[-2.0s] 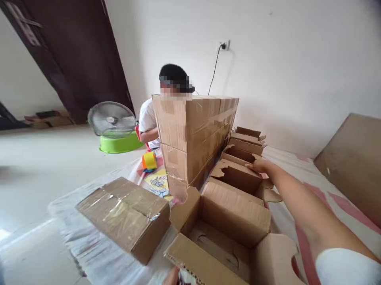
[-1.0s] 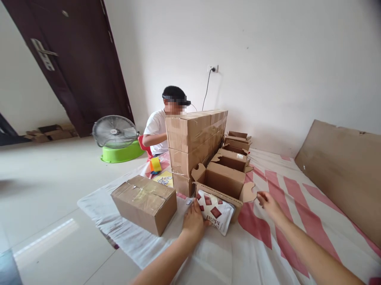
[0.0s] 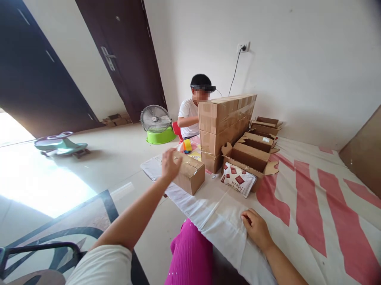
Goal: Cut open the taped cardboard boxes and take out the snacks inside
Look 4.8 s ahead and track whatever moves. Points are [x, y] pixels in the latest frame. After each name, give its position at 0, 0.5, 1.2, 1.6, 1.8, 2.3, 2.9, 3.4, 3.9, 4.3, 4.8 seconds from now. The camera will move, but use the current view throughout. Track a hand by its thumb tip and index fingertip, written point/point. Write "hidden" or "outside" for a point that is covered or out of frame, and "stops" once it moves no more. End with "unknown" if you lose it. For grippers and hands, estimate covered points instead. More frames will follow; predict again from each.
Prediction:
small taped cardboard box: [188, 172] [213, 195] [298, 256] [298, 254] [302, 255] [289, 253] [296, 254] [296, 253] [293, 250] stops
green utility knife: hidden outside outside outside outside [278, 219] [316, 246] outside [369, 282] outside outside
left hand: [183, 159]/[180, 154] [195, 176]/[197, 183] [259, 238]/[260, 220] [264, 241]/[272, 234] [263, 241]/[272, 235] [264, 243]/[271, 235] [263, 242]/[271, 235] [263, 241]/[270, 235] [262, 241]/[270, 234] [263, 241]/[271, 234] [264, 230]/[262, 213]
right hand: [243, 215]/[241, 219] [255, 213]/[248, 207] outside outside outside [301, 240]/[275, 218] [362, 277]/[314, 249] outside outside/[359, 277] outside outside

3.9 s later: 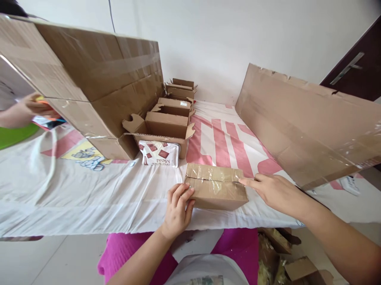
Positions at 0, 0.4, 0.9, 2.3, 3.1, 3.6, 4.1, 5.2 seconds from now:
green utility knife: [243, 182] [250, 184] [258, 192] hidden [256, 199] [256, 199] [254, 198] [253, 185]
left hand: [190, 199]/[193, 190] [190, 199]/[194, 190] [188, 191]/[183, 178] [187, 193]/[194, 190] [192, 191]/[185, 175] [189, 190]/[183, 177] [191, 191]/[188, 180] [195, 190]/[188, 181]
right hand: [263, 185]/[241, 181] [271, 186]/[249, 182] [259, 190]/[249, 183] [240, 189]/[243, 194] [238, 196]/[245, 181] [247, 201]/[247, 186] [251, 191]/[250, 187] [254, 189]/[257, 192]

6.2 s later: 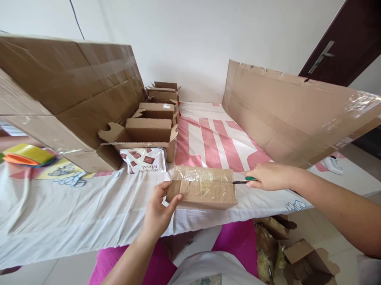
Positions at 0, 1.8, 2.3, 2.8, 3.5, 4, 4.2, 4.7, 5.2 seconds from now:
small taped cardboard box: [201, 187] [207, 194] [215, 191] [214, 190] [208, 190] stops
green utility knife: [246, 180] hidden hidden hidden hidden [248, 191] stops
left hand: [179, 193]/[172, 184] [171, 227]/[180, 213] [180, 198]/[180, 188] [181, 194]/[181, 186] [171, 206]/[170, 210] [199, 230]/[196, 230] [198, 230]/[197, 230] [198, 233]/[197, 233] [166, 200]/[170, 194]

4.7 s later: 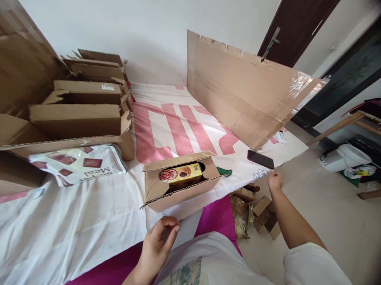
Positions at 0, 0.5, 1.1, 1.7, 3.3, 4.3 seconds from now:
small taped cardboard box: [180, 181] [180, 181] [187, 181] [185, 173] [100, 180] [81, 182]
yellow snack box: [180, 173] [180, 173] [180, 173] [180, 173] [215, 157] [197, 150]
left hand: [177, 226]/[176, 226] [124, 208]/[130, 200] [166, 208]/[176, 203] [169, 204]/[150, 183] [51, 234]/[29, 233] [188, 163]/[169, 145]
right hand: [271, 168]/[274, 169] [233, 161]/[232, 161] [199, 175]/[197, 173] [203, 174]/[202, 145] [232, 154]/[227, 145] [209, 158]/[212, 145]

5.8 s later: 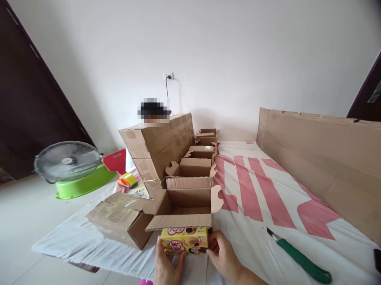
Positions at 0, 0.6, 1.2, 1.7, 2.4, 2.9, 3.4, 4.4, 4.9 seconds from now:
small taped cardboard box: [186, 204] [186, 204] [188, 201] [188, 200] [188, 199] [189, 196] [190, 193] [192, 180] [193, 173]
yellow snack box: [185, 239] [187, 234] [188, 232] [188, 232] [188, 231] [189, 229] [190, 224] [193, 206] [194, 197]
open cardboard box with notched flaps: [193, 168] [193, 168] [193, 168] [193, 168] [195, 168] [195, 167] [195, 165] [196, 159] [196, 156]
open cardboard box with white label: [201, 152] [201, 152] [201, 152] [201, 152] [201, 152] [201, 152] [201, 151] [203, 146] [203, 144]
left hand: [182, 246]/[159, 235] [182, 243]/[160, 233] [184, 243]/[162, 233] [185, 243]/[162, 233] [183, 242]/[163, 230] [184, 237]/[163, 226] [185, 234]/[166, 222] [187, 214]/[171, 202] [189, 206]/[175, 194]
right hand: [210, 252]/[209, 242] [211, 249]/[211, 238] [210, 246]/[213, 227] [210, 246]/[213, 228] [210, 245]/[212, 231] [210, 248]/[211, 230] [209, 249]/[210, 229] [210, 250]/[208, 234] [210, 250]/[208, 235]

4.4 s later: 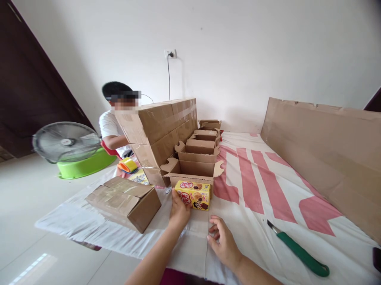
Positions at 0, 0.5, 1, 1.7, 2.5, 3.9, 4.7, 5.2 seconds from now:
small taped cardboard box: [193, 169] [195, 162] [195, 160] [193, 160] stops
yellow snack box: [193, 195] [195, 186] [193, 182] [191, 180] [190, 181] [195, 180] [197, 177] [197, 177]
open cardboard box with notched flaps: [199, 148] [199, 145] [199, 142] [199, 142] [196, 141] [199, 141] stops
left hand: [187, 202]/[172, 190] [190, 194]/[176, 182] [188, 189]/[175, 178] [196, 197]/[197, 187] [194, 194]/[192, 189] [200, 206]/[195, 186] [199, 201]/[199, 190] [197, 209]/[199, 200]
right hand: [210, 238]/[209, 223] [210, 238]/[209, 224] [211, 238]/[209, 224] [212, 238]/[209, 225] [223, 169]/[225, 164] [210, 145]/[210, 142] [222, 154]/[222, 149] [214, 234]/[213, 219]

